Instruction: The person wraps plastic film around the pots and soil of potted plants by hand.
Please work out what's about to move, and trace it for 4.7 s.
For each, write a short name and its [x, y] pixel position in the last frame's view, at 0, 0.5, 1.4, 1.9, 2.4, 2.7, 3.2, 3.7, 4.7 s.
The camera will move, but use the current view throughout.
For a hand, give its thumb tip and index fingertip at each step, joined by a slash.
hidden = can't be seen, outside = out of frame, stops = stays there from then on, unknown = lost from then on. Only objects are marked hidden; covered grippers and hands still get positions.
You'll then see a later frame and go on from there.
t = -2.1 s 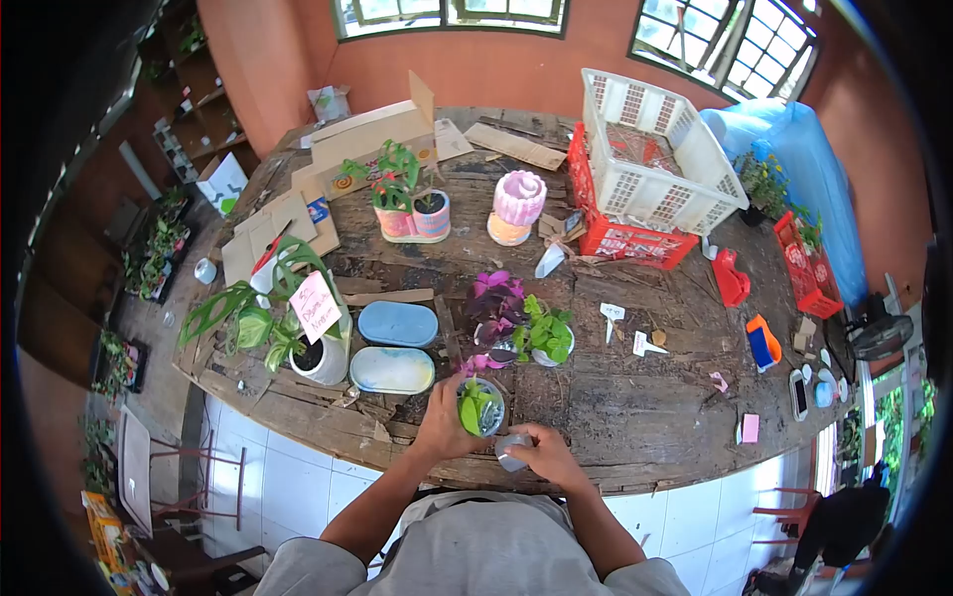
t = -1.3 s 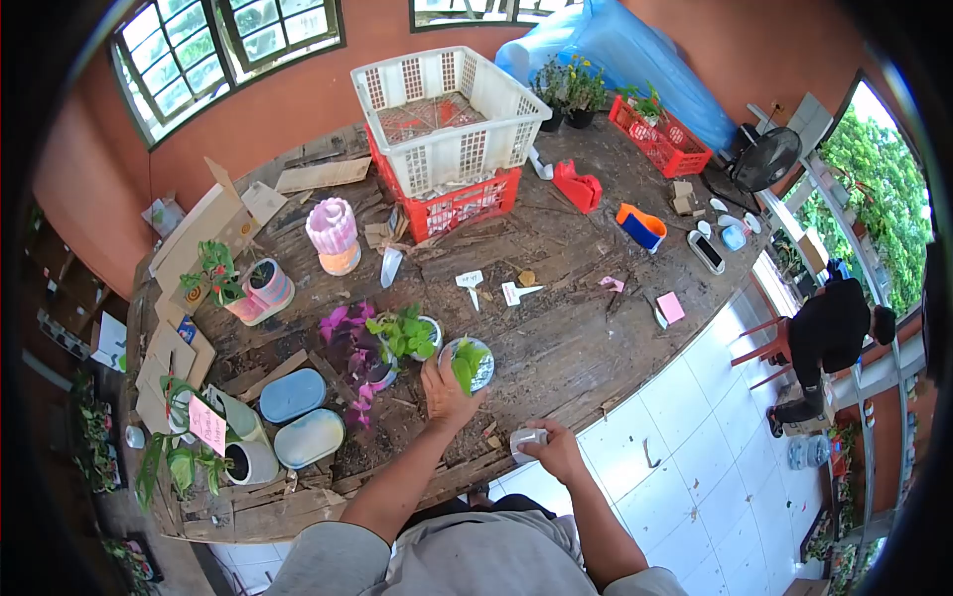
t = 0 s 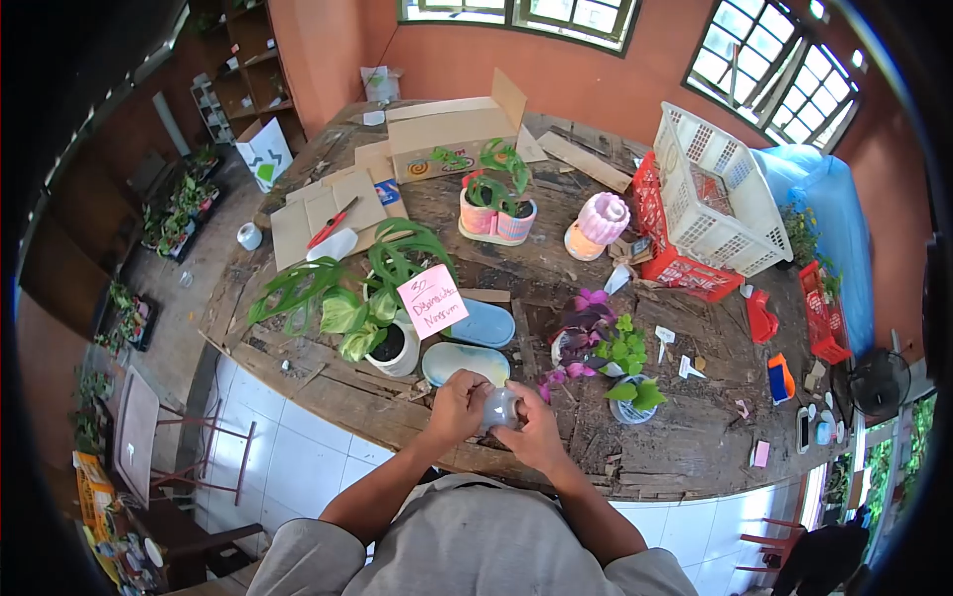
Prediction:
roll of clear plastic film: [500, 408] [485, 416] [527, 448] [572, 448] [561, 431] [562, 432] [559, 462] [539, 467] [560, 426]
white pot with broad variegated leaves: [392, 347] [392, 347] [415, 387] [515, 435] [520, 431] [520, 431] [520, 431] [520, 436] [555, 345]
left hand: [488, 385]/[482, 385] [448, 358]/[457, 370] [438, 406]/[408, 377] [518, 461]/[528, 427] [525, 392]/[532, 393] [523, 386]/[522, 391] [504, 403]/[508, 398] [497, 438]/[504, 415] [548, 395]/[529, 295]
right hand: [496, 429]/[506, 384] [483, 440]/[484, 389] [529, 434]/[527, 428] [575, 419]/[570, 417] [544, 404]/[541, 398] [547, 408]/[548, 406] [552, 446]/[546, 434] [533, 449]/[536, 440] [563, 454]/[566, 403]

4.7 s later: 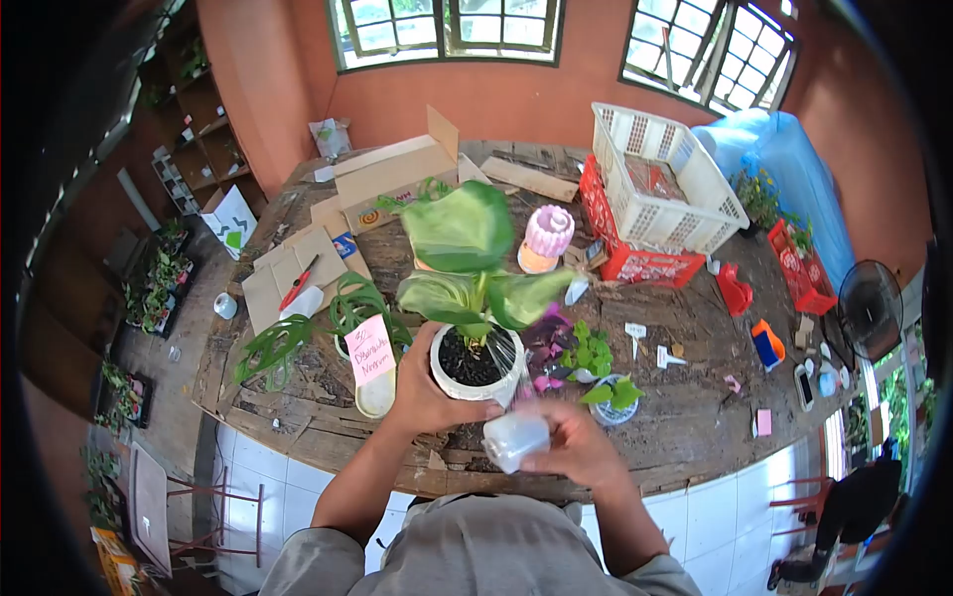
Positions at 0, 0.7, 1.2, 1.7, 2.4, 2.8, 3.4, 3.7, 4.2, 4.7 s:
roll of clear plastic film: [515, 440] [550, 312] [577, 364] [564, 355] [541, 393] [538, 415] [568, 325] [549, 313] [523, 297] [552, 330]
white pot with broad variegated leaves: [478, 365] [519, 389] [510, 365] [504, 367] [493, 343] [490, 340] [539, 381] [538, 370] [501, 345] [498, 338]
left hand: [494, 412]/[462, 323] [526, 424]/[506, 349] [534, 396]/[494, 331] [508, 409]/[488, 327] [511, 394]/[481, 322] [502, 379]/[473, 306] [548, 423]/[531, 342] [548, 402]/[523, 333] [505, 380]/[505, 325] [513, 368]/[486, 305]
right hand: [522, 465]/[518, 417] [552, 331]/[547, 290] [603, 343]/[578, 321] [585, 332]/[561, 314] [546, 370]/[532, 359] [547, 417]/[535, 386] [582, 308]/[570, 280] [593, 294]/[571, 279] [539, 269]/[525, 264] [572, 306]/[548, 300]

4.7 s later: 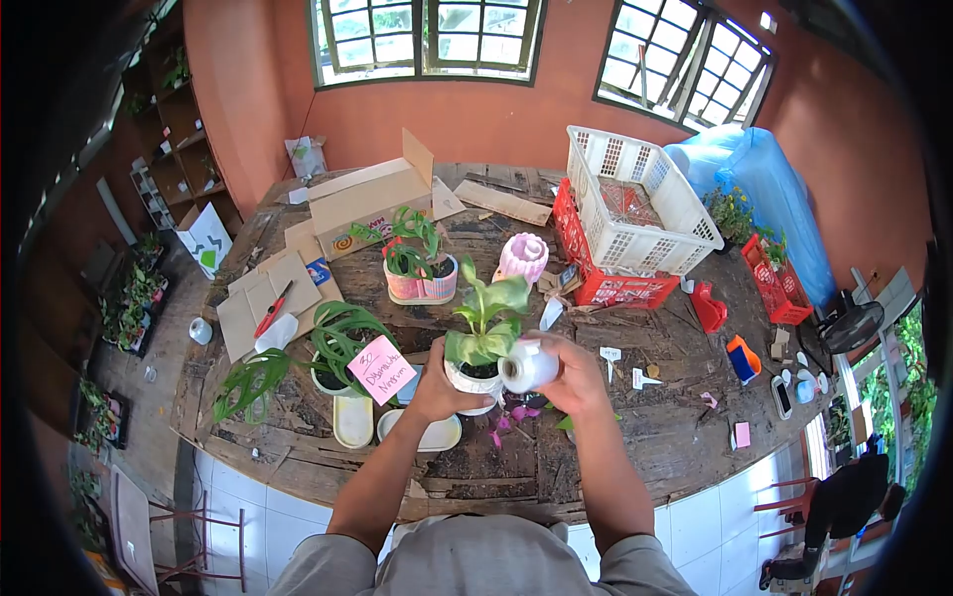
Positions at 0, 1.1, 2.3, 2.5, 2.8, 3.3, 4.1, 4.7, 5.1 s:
roll of clear plastic film: [529, 365] [492, 457] [544, 403] [531, 421] [535, 429] [514, 466] hidden hidden hidden
white pot with broad variegated leaves: [475, 375] [491, 392] [484, 394] [473, 390] [483, 414] [456, 404] [497, 434] [501, 447] [500, 444]
left hand: [490, 402]/[462, 339] [497, 418]/[477, 342] [510, 429]/[468, 370] [502, 422]/[454, 362] [478, 440]/[466, 374] [469, 438]/[446, 360] [512, 472]/[480, 388] [507, 483]/[500, 405] [507, 473]/[504, 411]
right hand: [548, 341]/[524, 334] [498, 458]/[482, 429] [559, 373]/[544, 364] [541, 399]/[529, 387] [545, 400]/[529, 385] [524, 456]/[513, 428] [561, 352]/[533, 341] [548, 361]/[531, 351] [545, 352]/[528, 345]

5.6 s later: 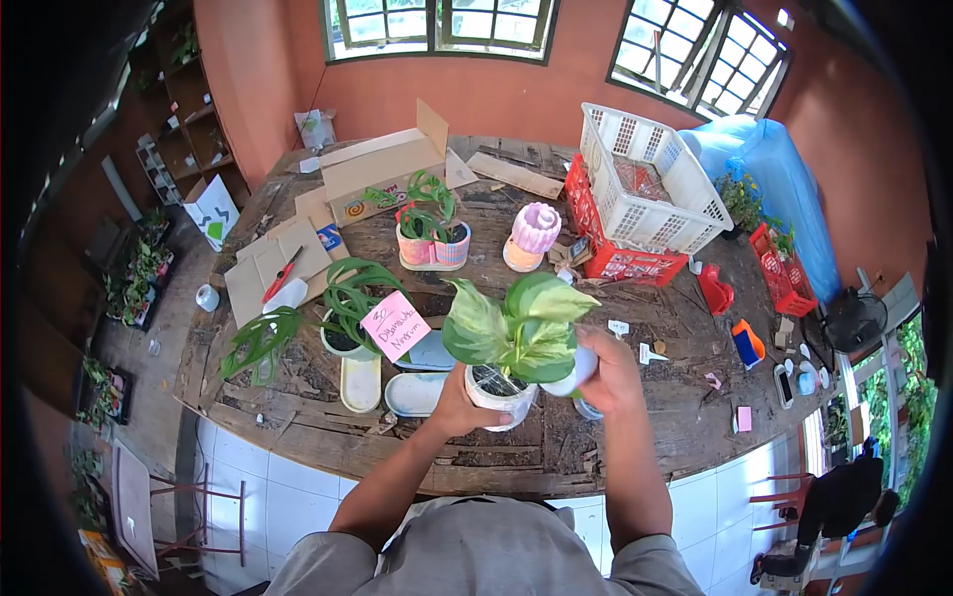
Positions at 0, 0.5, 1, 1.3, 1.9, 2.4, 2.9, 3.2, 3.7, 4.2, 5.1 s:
roll of clear plastic film: [567, 370] [563, 400] [527, 416] [488, 424] hidden hidden [550, 382] [539, 415] [528, 429] [511, 439] [567, 315]
white pot with broad variegated leaves: [500, 390] [507, 377] [489, 357] [500, 371] [510, 367] [519, 382] [489, 351] [486, 348] [488, 356] [489, 355] [515, 364]
left hand: [508, 420]/[496, 352] [513, 411]/[505, 342] [502, 380]/[486, 320] [504, 396]/[500, 329] [533, 401]/[504, 336] [524, 417]/[513, 347] [517, 381]/[473, 316] [518, 382]/[476, 316] [519, 396]/[478, 322] [522, 390]/[475, 324] [549, 391]/[498, 325]
right hand: [581, 328]/[560, 325] [574, 370]/[560, 366] [534, 421]/[530, 388] [504, 429]/[493, 392] [568, 297]/[547, 282] [555, 288]/[538, 282] [562, 345]/[549, 344] [544, 392]/[536, 378] [525, 422]/[525, 401] [509, 444]/[512, 415] [571, 303]/[564, 281]

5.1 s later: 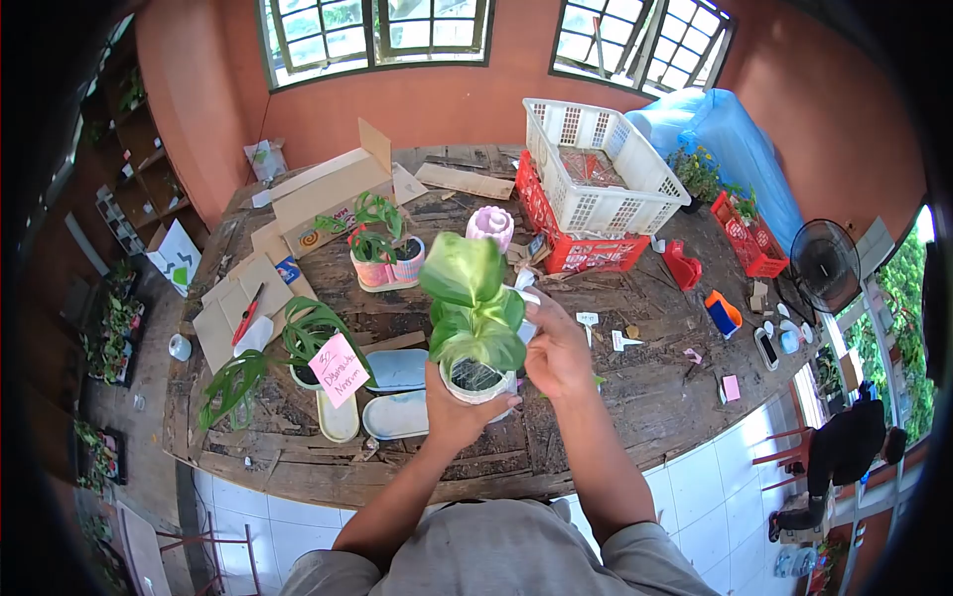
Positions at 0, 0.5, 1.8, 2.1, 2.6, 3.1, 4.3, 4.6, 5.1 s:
roll of clear plastic film: [523, 320] [525, 321] [502, 452] [479, 459] [496, 446] hidden [511, 407] [501, 419] [486, 438]
white pot with broad variegated leaves: [478, 377] [495, 402] [470, 386] [486, 393] [494, 388] [505, 384] [485, 321] [503, 356] [491, 382]
left hand: [517, 399]/[455, 340] [508, 437]/[481, 363] [497, 410]/[453, 359] [496, 427]/[461, 369] [511, 421]/[482, 349] [505, 394]/[485, 342] [494, 338]/[447, 294] [508, 367]/[473, 328] [492, 386]/[467, 356]
right hand: [525, 308]/[515, 287] [544, 314]/[518, 304] [509, 438]/[498, 421] [491, 450]/[482, 415] [503, 443]/[491, 419] [485, 416]/[487, 378] [527, 396]/[527, 370] [502, 404]/[499, 380] [484, 420]/[488, 404]

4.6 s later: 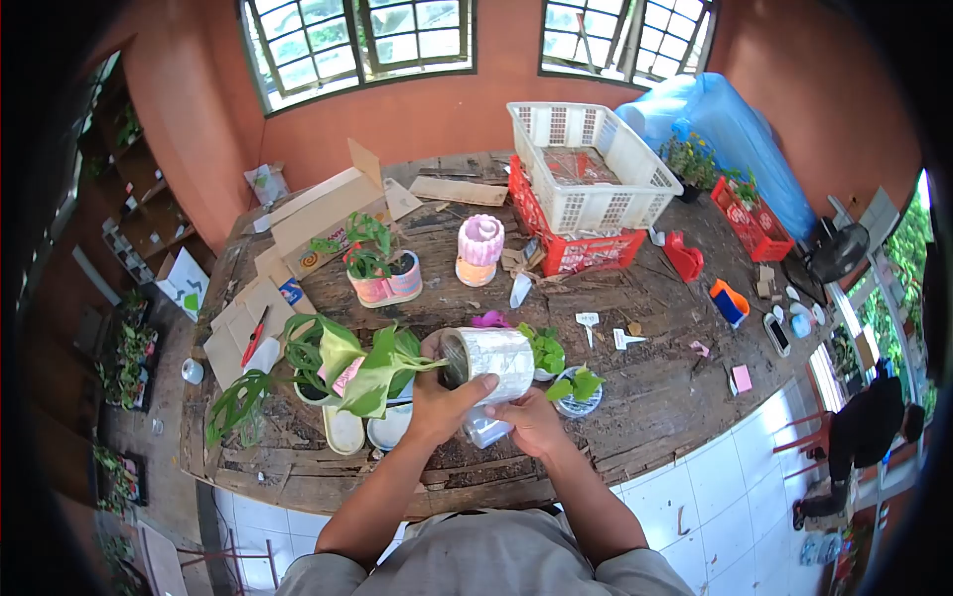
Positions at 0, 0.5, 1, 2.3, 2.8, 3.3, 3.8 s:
roll of clear plastic film: [488, 426] [479, 445] [511, 468] [472, 471] [412, 473] [447, 463] [431, 461]
white pot with broad variegated leaves: [487, 364] [482, 390] [542, 427] [528, 404] stops
left hand: [486, 375]/[454, 338] [478, 394]/[455, 365] [544, 422]/[539, 404] [477, 475]/[474, 451] [403, 467]/[403, 457] [439, 453]/[439, 447] [409, 435]/[412, 438]
right hand: [489, 411]/[485, 387] [476, 427]/[480, 411] [511, 459]/[522, 445] [473, 489]/[477, 451] [418, 490]/[416, 449] [446, 482]/[457, 440] [431, 481]/[441, 435]

